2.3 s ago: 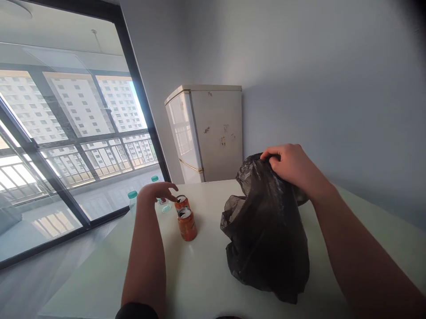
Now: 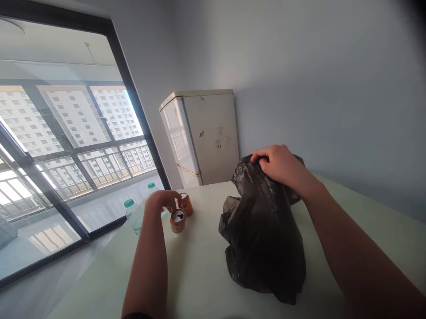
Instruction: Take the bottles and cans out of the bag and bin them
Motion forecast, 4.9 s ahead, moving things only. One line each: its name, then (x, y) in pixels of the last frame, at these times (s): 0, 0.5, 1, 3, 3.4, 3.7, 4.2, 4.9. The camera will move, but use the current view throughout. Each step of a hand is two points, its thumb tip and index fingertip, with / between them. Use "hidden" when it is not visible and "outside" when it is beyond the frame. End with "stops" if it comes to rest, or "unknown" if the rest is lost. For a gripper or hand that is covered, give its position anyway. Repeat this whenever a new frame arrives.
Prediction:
black plastic bag: (263, 232) (259, 225) (249, 220) (193, 225) (225, 225) (238, 221) (231, 227) (228, 235)
orange soda can: (178, 221) (169, 217) stops
left hand: (172, 215)/(180, 208) (186, 198)/(185, 194) (236, 202)/(237, 199) (177, 161)/(175, 160) (207, 166)/(208, 164) (231, 192)/(233, 187) (211, 173)/(213, 177) (221, 185)/(225, 161)
right hand: (265, 162)/(253, 166) (265, 153)/(252, 153) (256, 150)/(244, 150) (243, 312)/(183, 297) unknown

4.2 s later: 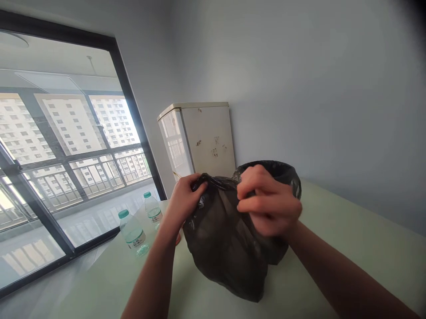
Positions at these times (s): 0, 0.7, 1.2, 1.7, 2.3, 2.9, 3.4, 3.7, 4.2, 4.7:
black plastic bag: (228, 237) (225, 247) (221, 246) (223, 248) (230, 223) (309, 156) (286, 169) (231, 237) (276, 153) (214, 226)
left hand: (208, 183)/(210, 187) (218, 196)/(221, 172) (236, 212)/(232, 172) (217, 198)/(219, 203) (218, 193)/(224, 197) (206, 194)/(211, 198) (221, 188)/(225, 176) (250, 212)/(244, 218) (235, 194)/(227, 207) (217, 173)/(240, 213)
right hand: (244, 198)/(239, 214) (222, 190)/(219, 179) (227, 193)/(216, 198) (230, 194)/(216, 204) (236, 182)/(227, 194) (371, 124)/(342, 149) (307, 137)/(292, 153) (241, 169)/(235, 182) (301, 135)/(285, 128) (239, 178)/(227, 179)

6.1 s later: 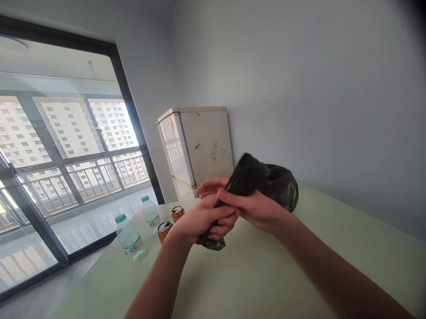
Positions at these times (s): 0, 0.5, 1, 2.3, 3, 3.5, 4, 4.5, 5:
black plastic bag: (233, 195) (228, 198) (226, 211) (222, 186) (222, 193) (224, 196) (224, 198) (222, 192) (229, 182)
left hand: (237, 204)/(225, 214) (234, 204)/(225, 216) (233, 209)/(228, 211) (216, 185)/(220, 190) (213, 180)/(217, 194) (218, 183)/(222, 196) (218, 186)/(222, 200) (209, 179)/(212, 191) (203, 177)/(198, 176)
right hand: (222, 190)/(208, 189) (230, 186)/(227, 189) (233, 190)/(222, 189) (223, 176)/(225, 182) (225, 175)/(225, 192) (224, 181)/(227, 188) (222, 185)/(226, 194) (226, 179)/(231, 184) (241, 168)/(246, 170)

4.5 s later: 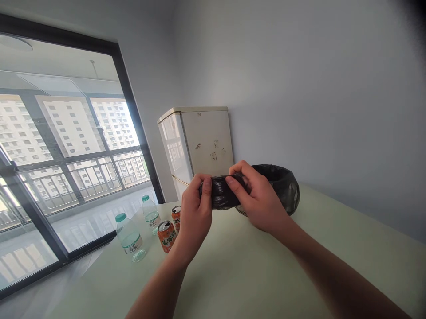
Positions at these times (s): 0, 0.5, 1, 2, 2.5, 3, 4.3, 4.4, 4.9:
black plastic bag: (223, 192) (230, 182) (228, 188) (219, 190) (220, 204) (226, 212) (303, 211) (297, 212) (297, 217)
left hand: (211, 178)/(214, 191) (204, 177)/(199, 176) (224, 205)/(233, 181) (207, 197)/(221, 188) (212, 204)/(226, 201) (220, 207)/(230, 206) (239, 194)/(238, 173) (240, 195)/(240, 173) (239, 195)/(241, 177)
right hand: (228, 179)/(232, 184) (243, 168)/(247, 170) (224, 189)/(228, 184) (222, 194)/(221, 186) (234, 206)/(213, 204) (237, 199)/(222, 207) (296, 198)/(292, 195) (295, 199)/(291, 197) (297, 201)/(296, 203)

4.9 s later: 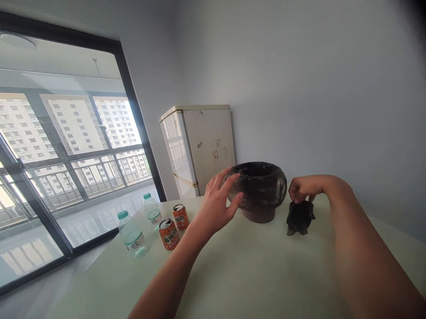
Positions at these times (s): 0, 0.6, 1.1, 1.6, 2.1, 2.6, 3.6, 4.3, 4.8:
black plastic bag: (300, 217) (302, 208) stops
small bin with black liner: (258, 191) (258, 191) (258, 191) (256, 193) (244, 201) (218, 207) (217, 208) (219, 206) (216, 209)
clear bottle with green cap: (153, 212) (153, 212) (153, 212) (153, 212) (153, 212) (153, 212) (166, 164) hidden hidden
left hand: (241, 194)/(242, 176) (237, 193)/(238, 185) (236, 193)/(237, 189) (232, 195)/(233, 194) (187, 204)/(190, 197) (151, 183)/(150, 179) (144, 164)/(143, 159) (128, 175)/(129, 175) (142, 205)/(136, 206)
right hand: (299, 200)/(298, 203) (298, 185)/(300, 184) (266, 175)/(265, 175) (264, 184)/(263, 185) (247, 194)/(251, 195) (231, 203)/(235, 206) (228, 202)/(233, 206) (228, 202)/(232, 205) (228, 202)/(229, 205)

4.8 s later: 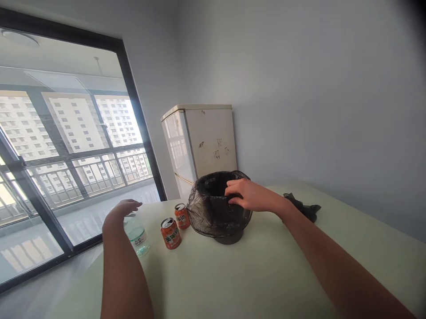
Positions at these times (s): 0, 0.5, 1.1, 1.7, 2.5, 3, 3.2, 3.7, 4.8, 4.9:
orange soda can: (182, 216) (182, 216) (182, 216) (182, 216) (181, 216) (182, 192) (182, 181) (205, 171) hidden hidden
clear bottle with green cap: (136, 235) (160, 216) (200, 182) (214, 193) (214, 193) (214, 193) (214, 193) (214, 193) hidden hidden

